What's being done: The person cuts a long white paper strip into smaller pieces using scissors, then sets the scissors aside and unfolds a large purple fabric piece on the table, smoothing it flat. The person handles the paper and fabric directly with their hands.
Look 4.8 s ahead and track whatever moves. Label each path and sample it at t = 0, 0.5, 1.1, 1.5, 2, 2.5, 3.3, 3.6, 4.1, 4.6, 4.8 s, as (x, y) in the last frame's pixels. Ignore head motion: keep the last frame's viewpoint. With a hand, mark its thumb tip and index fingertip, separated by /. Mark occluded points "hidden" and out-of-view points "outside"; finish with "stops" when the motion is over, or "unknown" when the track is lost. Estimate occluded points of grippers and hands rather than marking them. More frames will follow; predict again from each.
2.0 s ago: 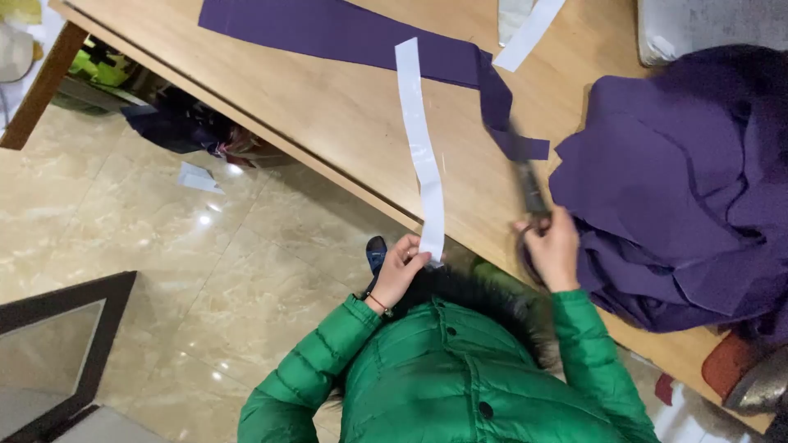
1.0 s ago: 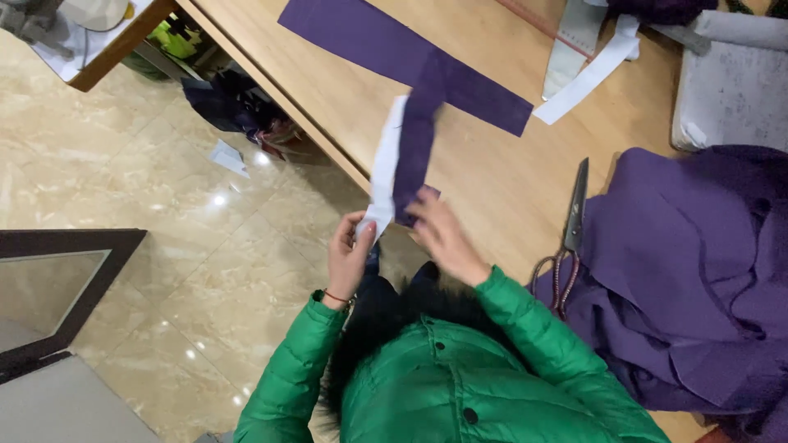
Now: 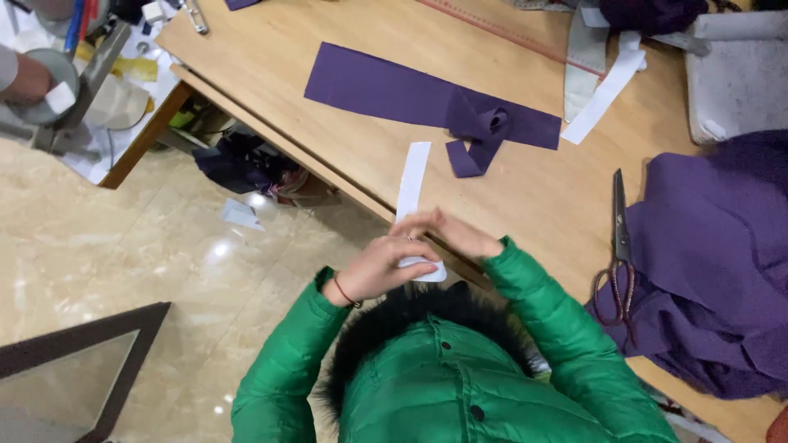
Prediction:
curved white paper strip: (408, 203) (458, 187) (436, 172) (430, 167) (438, 162) (440, 163) (403, 131) (400, 128) (395, 125) (371, 122) (370, 122)
narrow purple fabric strip: (480, 129) (480, 129) (480, 129) (480, 129) (480, 129) (480, 129) (480, 129) (480, 129) (480, 129) (456, 98) (454, 100)
wide tapered purple fabric panel: (425, 98) (425, 98) (425, 98) (425, 98) (425, 98) (425, 98) (425, 98) (425, 98) (425, 98) (417, 82) (413, 84)
left hand: (434, 267)/(437, 264) (381, 147)/(382, 141) (351, 131)/(342, 111) (334, 135)/(332, 120) (426, 191)/(426, 164) (454, 212)/(449, 182) (436, 175)/(425, 152) (488, 221)/(490, 202) (486, 202)/(481, 168) (449, 146)/(438, 117) (448, 148)/(436, 119)
right hand: (438, 207)/(385, 229) (519, 227)/(519, 219) (502, 259)/(511, 250) (514, 255)/(519, 252) (523, 259)/(534, 251) (571, 185)/(584, 168) (565, 146)/(572, 138) (569, 148)/(575, 143) (578, 140)/(584, 141) (559, 156)/(573, 135) (563, 141)/(575, 129)

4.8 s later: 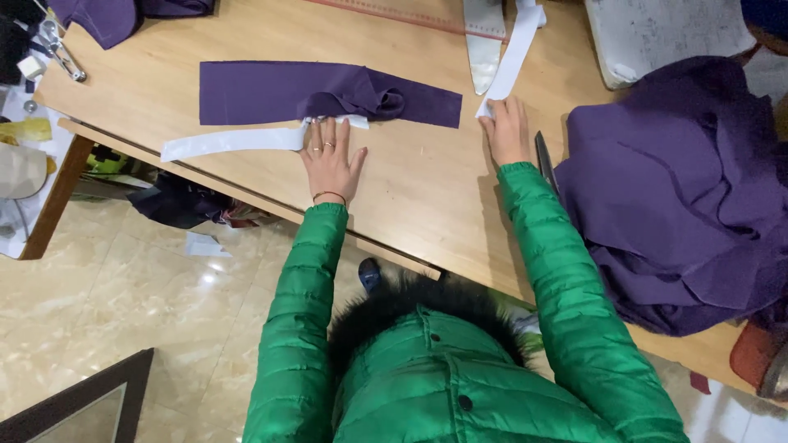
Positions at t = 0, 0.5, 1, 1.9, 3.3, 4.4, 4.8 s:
large scissors with dark red handles: (547, 170) (547, 170) (547, 170) (547, 170) (565, 233) (512, 249) (512, 251)
curved white paper strip: (513, 55) (486, 88) (459, 181) (408, 199) (415, 203) stops
left hand: (365, 149)/(347, 122) (354, 146)/(348, 139) (470, 214)/(476, 235) (280, 146)/(279, 130) (494, 254)/(476, 235) (457, 222)/(452, 226) (480, 238)/(447, 218)
right hand: (479, 118)/(488, 103) (462, 188)/(461, 173) (475, 298)/(474, 300) (490, 261)/(485, 258) (553, 254)/(564, 217) (551, 244)/(522, 266) (554, 243)/(530, 270)

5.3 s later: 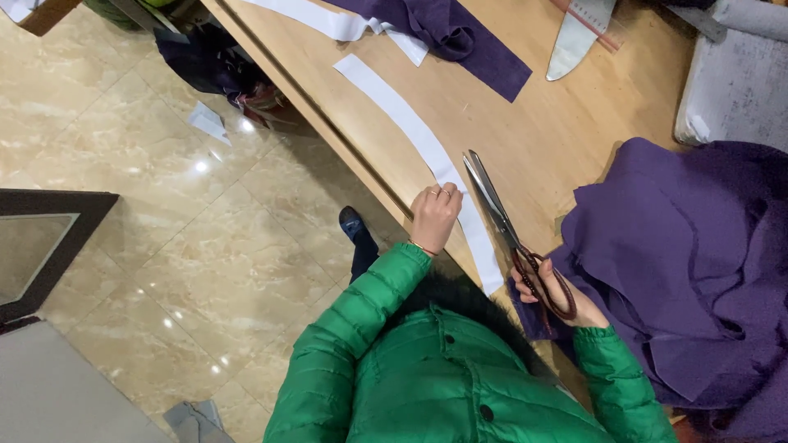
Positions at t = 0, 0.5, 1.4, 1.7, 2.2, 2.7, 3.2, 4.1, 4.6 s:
large scissors with dark red handles: (508, 236) (515, 238) (522, 260) (523, 261) (521, 260) (491, 239) (493, 242) (482, 236) (481, 234)
curved white paper strip: (435, 155) (435, 159) (439, 165) (438, 165) (438, 165) (433, 172) (432, 170) (435, 175) (435, 176)
left hand: (461, 190)/(455, 195) (487, 280)/(484, 225) (500, 290)/(489, 265) (486, 264)/(487, 248) (478, 250)/(476, 248) (468, 261)/(466, 262) (462, 222)/(443, 195) (454, 209)/(448, 210) (453, 212)/(448, 213)
right hand: (544, 259)/(508, 269) (557, 253)/(517, 272) (561, 287)/(524, 272) (559, 287)/(522, 270) (561, 284)/(519, 269) (536, 259)/(492, 251) (538, 262)/(493, 276) (514, 255)/(481, 235) (493, 255)/(482, 230)

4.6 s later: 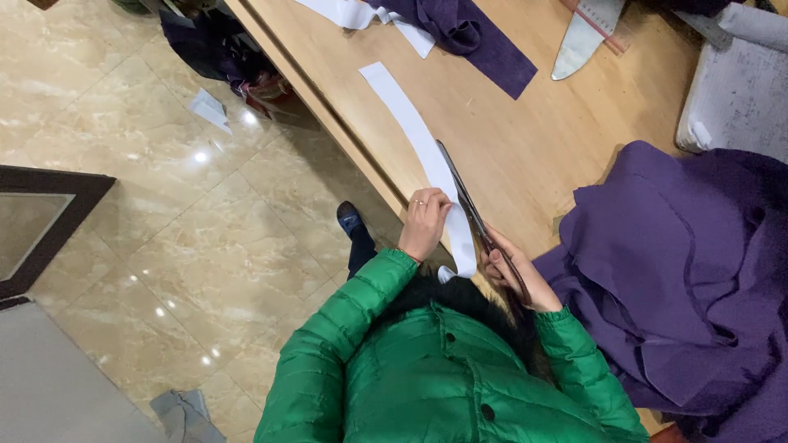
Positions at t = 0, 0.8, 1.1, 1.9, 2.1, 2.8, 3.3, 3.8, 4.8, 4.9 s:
large scissors with dark red handles: (478, 224) (477, 224) (476, 224) (567, 212) (567, 214) (567, 214) (567, 214) (567, 214) (568, 218) (570, 226)
curved white paper strip: (435, 166) (435, 167) (435, 167) (443, 171) (450, 200) (465, 132) (468, 152) (475, 167) (489, 174) (491, 176)
left hand: (451, 203)/(446, 204) (451, 203)/(446, 203) (451, 203)/(446, 203) (430, 164)/(431, 149) (456, 188)/(446, 183) (435, 197)/(433, 184) (473, 221)/(468, 214) (476, 232)/(465, 220) (506, 290)/(503, 275) (503, 276)/(524, 264)
right hand: (489, 246)/(479, 221) (487, 244)/(481, 226) (489, 243)/(481, 226) (545, 249)/(575, 227) (505, 254)/(527, 215) (504, 53)/(501, 33) (497, 198)/(502, 171) (507, 281)/(513, 254) (551, 272)/(577, 239) (559, 278)/(574, 243)

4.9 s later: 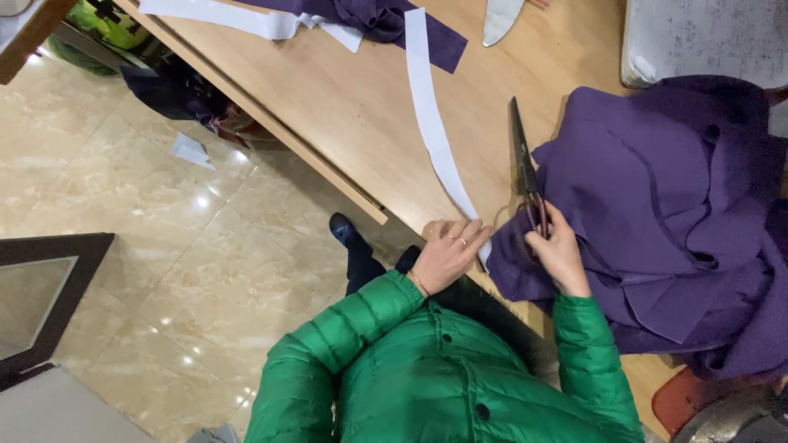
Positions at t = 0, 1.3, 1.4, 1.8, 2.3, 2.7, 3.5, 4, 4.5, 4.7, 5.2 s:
large scissors with dark red handles: (529, 185) (529, 244) (520, 262) (505, 268) (505, 268) (504, 267) (500, 263) (499, 258) (495, 250) (495, 250) (490, 243)
left hand: (473, 247)/(489, 230) (488, 257)/(480, 256) (493, 257)/(484, 255) (497, 255)/(490, 255) (497, 255)/(491, 256) (498, 255)/(491, 256) (499, 257)/(495, 258) (502, 260)/(497, 260) stops
right hand: (531, 238)/(541, 201) (558, 282)/(527, 306) (547, 289)/(522, 311) (526, 293)/(501, 277) (514, 290)/(505, 270) (512, 291)/(501, 271) (506, 282)/(495, 263) (506, 279)/(493, 259) (504, 272)/(490, 256) (501, 273)/(487, 259) (498, 265)/(481, 264)

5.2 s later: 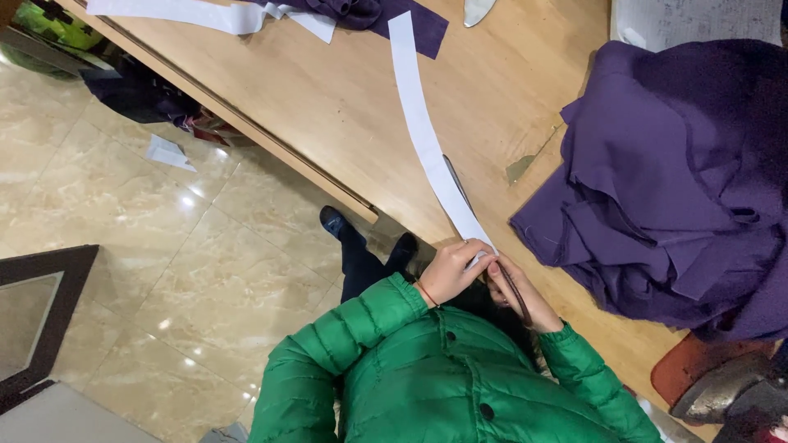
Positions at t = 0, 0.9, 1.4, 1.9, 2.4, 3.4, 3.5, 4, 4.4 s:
large scissors with dark red handles: (481, 239) (477, 234) (471, 230) (468, 228) (464, 221) (455, 211) (455, 211) (452, 205) (449, 200)
left hand: (493, 257)/(493, 259) (474, 257)/(479, 259) (474, 263)/(475, 267) (474, 264)/(472, 270) (468, 267)/(467, 276) (462, 270)/(460, 279) stops
right hand: (491, 259)/(474, 258) (483, 255)/(467, 245) (479, 250)/(465, 242) (478, 251)/(463, 244) (473, 243)/(455, 241) (459, 236)/(448, 230) (457, 238)/(446, 233) (452, 219)/(444, 206) (450, 217)/(442, 203)

